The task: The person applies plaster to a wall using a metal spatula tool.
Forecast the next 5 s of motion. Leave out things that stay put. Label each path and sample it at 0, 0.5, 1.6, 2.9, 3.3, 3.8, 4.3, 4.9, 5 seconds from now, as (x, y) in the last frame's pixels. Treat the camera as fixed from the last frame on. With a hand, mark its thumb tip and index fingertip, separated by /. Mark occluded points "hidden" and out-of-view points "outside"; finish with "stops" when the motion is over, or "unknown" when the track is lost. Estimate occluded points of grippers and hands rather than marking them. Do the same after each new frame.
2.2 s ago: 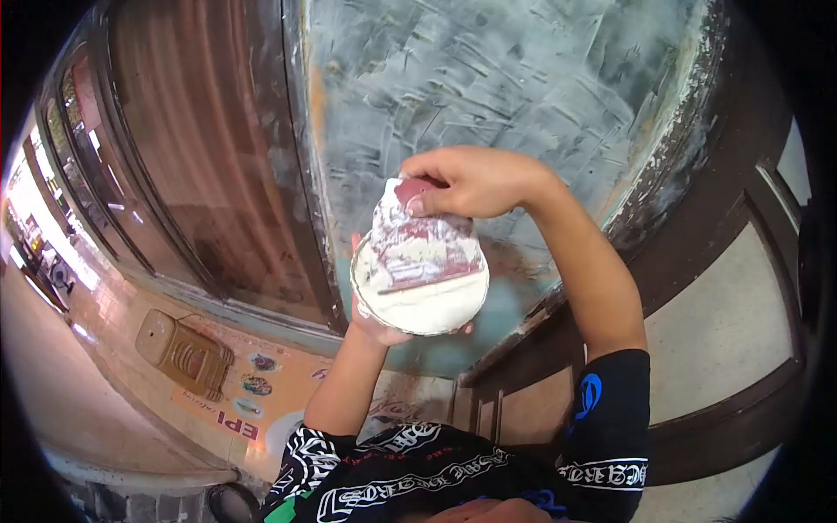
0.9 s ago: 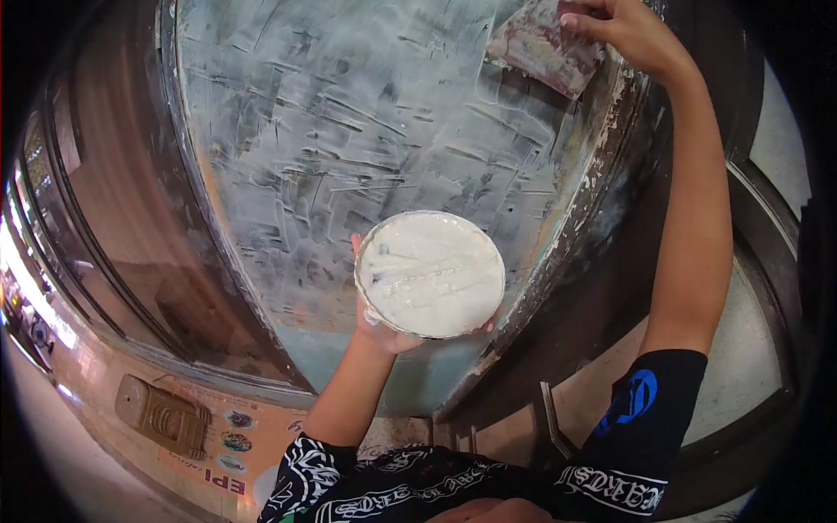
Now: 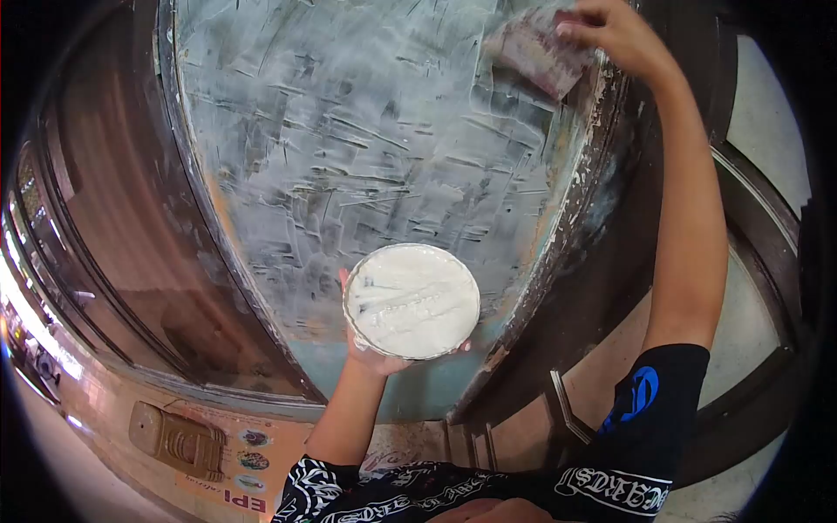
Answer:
round dish of white plaster: (412, 301) (414, 304) hidden (373, 318) (368, 324) (354, 331) (340, 337) (328, 343) (327, 346)
plaster-smeared red spatula: (543, 50) (524, 91) (517, 58) (563, 19) (475, 166) (454, 235) (454, 248) (443, 277) (438, 278)
right hand: (560, 29)/(562, 25) (538, 64)/(544, 52) (525, 38)/(527, 26) (588, 13)/(604, 17) (490, 149)/(489, 130) (470, 229)/(470, 210) (473, 235)/(473, 222) (455, 265)/(459, 250) (446, 281)/(449, 267)

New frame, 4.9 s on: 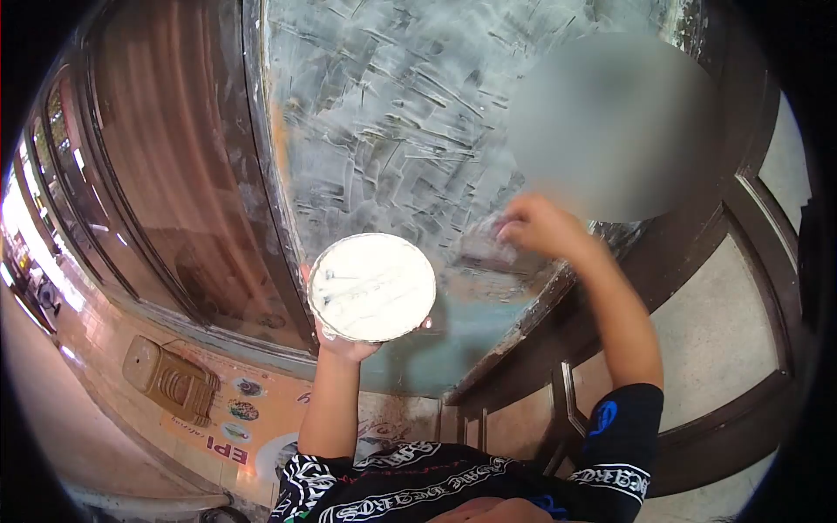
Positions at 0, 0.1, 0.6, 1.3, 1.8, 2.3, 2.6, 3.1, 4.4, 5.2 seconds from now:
round dish of white plaster: (371, 288) (372, 289) (358, 293) (366, 296) (363, 295) (359, 296) (370, 296) (380, 304) (422, 295) (485, 266)
plaster-smeared red spatula: (492, 243) (484, 246) (488, 247) (487, 234) (487, 252) (574, 152) (508, 221) (541, 192) (459, 248) (617, 68)
left hand: (301, 271)/(372, 245) (301, 271)/(376, 245) (288, 278)/(360, 249) (292, 278)/(370, 249) (291, 280)/(366, 249) (286, 284)/(360, 252) (297, 281)/(372, 251) (305, 284)/(387, 256) (358, 261)/(436, 246) (420, 236)/(494, 229)
right hand: (505, 234)/(511, 221) (491, 249)/(495, 237) (504, 239)/(510, 228) (501, 229)/(505, 217) (500, 242)/(505, 233) (600, 143)/(605, 135) (521, 213)/(524, 203) (572, 169)/(569, 164) (484, 230)/(483, 211) (636, 47)/(636, 47)

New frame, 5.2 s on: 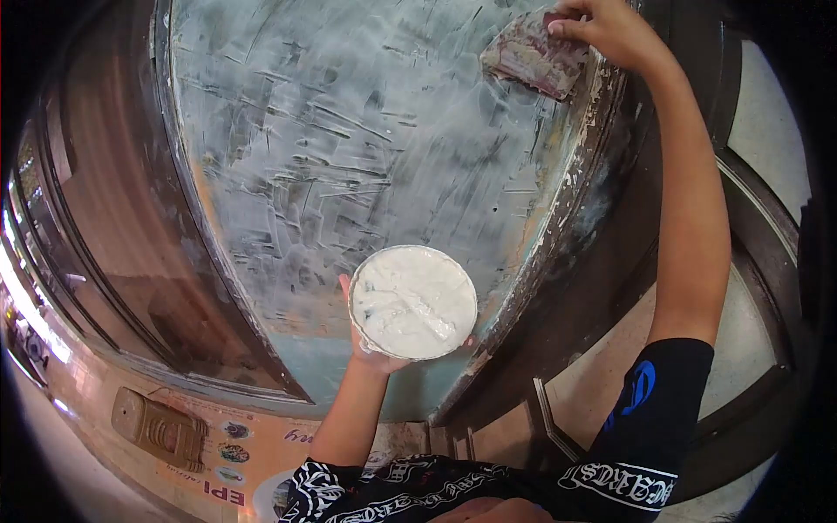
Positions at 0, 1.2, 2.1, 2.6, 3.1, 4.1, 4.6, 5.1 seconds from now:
round dish of white plaster: (413, 302) (369, 301) (343, 312) (335, 310) (330, 309) (325, 309) (330, 321) (361, 358)
plaster-smeared red spatula: (538, 54) (524, 87) (547, 46) (554, 17) (566, 6) (548, 23) (409, 218) (358, 343)
left hand: (341, 279)/(418, 260) (294, 282)/(368, 255) (270, 297)/(342, 267) (263, 296)/(335, 267) (256, 298)/(320, 265) (255, 298)/(321, 265) (258, 307)/(327, 274) (284, 318)/(363, 295)
right hand: (556, 25)/(558, 24) (537, 61)/(541, 49) (566, 17)/(569, 11) outside outside outside (446, 186)/(440, 185) (369, 313)/(357, 305)

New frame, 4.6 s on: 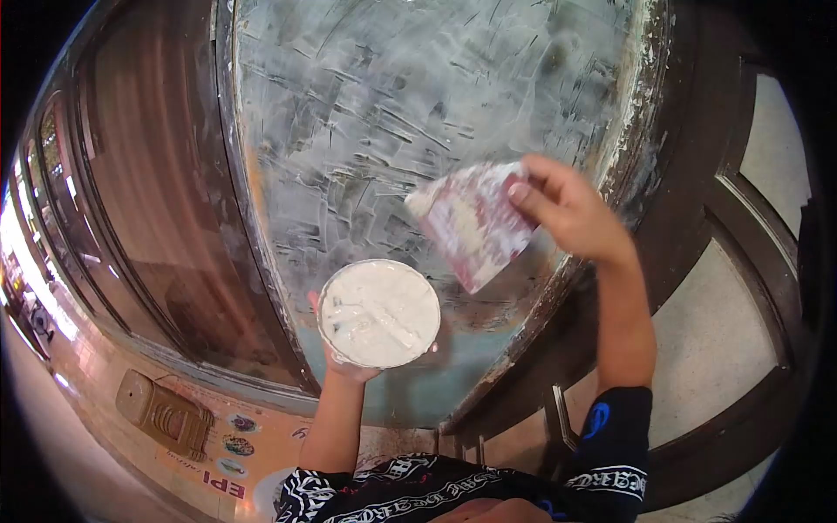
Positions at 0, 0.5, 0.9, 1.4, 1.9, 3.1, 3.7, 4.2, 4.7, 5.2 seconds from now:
round dish of white plaster: (379, 314) (406, 351) (410, 355) (414, 354) (401, 339) hidden (424, 321) (486, 285) (517, 255) (506, 259)
plaster-smeared red spatula: (475, 220) (425, 329) (399, 340) (400, 327) (419, 323) (432, 313) (466, 277) (511, 227) (583, 116) (609, 57)
left hand: (308, 295)/(380, 268) (332, 308)/(414, 290) (342, 308)/(414, 294) (353, 320)/(418, 294) (333, 322)/(404, 297) unknown
right hand: (510, 194)/(504, 193) (438, 301)/(426, 294) (392, 315)/(392, 307) (403, 304)/(405, 298) (427, 293)/(430, 299) (443, 285)/(450, 293) (478, 246)/(478, 256) (534, 196)/(534, 202) (610, 92)/(606, 93) (621, 31)/(623, 36)

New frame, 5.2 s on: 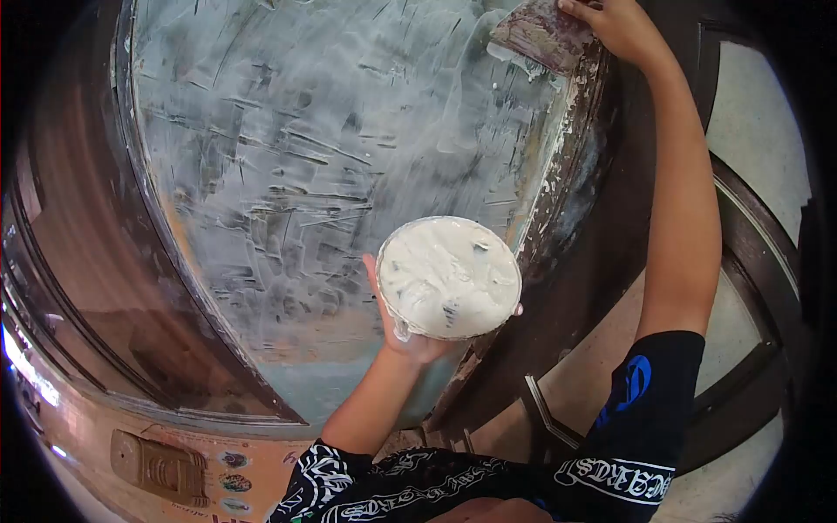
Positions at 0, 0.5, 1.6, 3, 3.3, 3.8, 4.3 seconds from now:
round dish of white plaster: (449, 277) hidden (377, 292) (349, 299) (349, 293) (351, 293) (345, 304)
plaster-smeared red spatula: (547, 34) (534, 50) (549, 22) (531, 74) (537, 32) (528, 38) (520, 47)
right hand: (561, 4)/(562, 9) (549, 15)/(549, 16) outside (542, 45)/(547, 34) (548, 3)/outside (565, 16)/(568, 9) (552, 20)/(554, 17)

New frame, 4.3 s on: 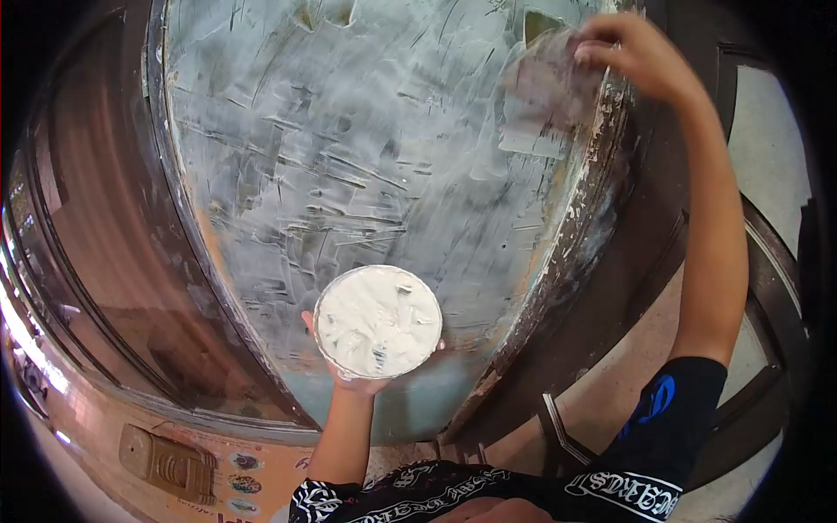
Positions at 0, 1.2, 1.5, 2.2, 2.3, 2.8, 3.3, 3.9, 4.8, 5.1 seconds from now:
round dish of white plaster: (378, 322) (355, 319) (355, 322) (346, 327) (341, 326) (332, 333) (324, 341) (326, 381) (337, 399) (334, 399)
plaster-smeared red spatula: (551, 78) (507, 181) (559, 54) outside outside outside (586, 36) (538, 51) (569, 27) (551, 66)
left hand: (302, 314)/(373, 276) (280, 317)/(347, 274) (281, 321)/(348, 278) (269, 326)/(345, 279) (269, 328)/(332, 281) unknown
right hand: (581, 52)/(582, 48) (527, 161)/(526, 145) (582, 27)/(586, 23) outside (592, 33)/(596, 32) outside (625, 18)/(625, 17) (597, 80)/(587, 44) (580, 57)/(573, 27) (571, 103)/(560, 70)

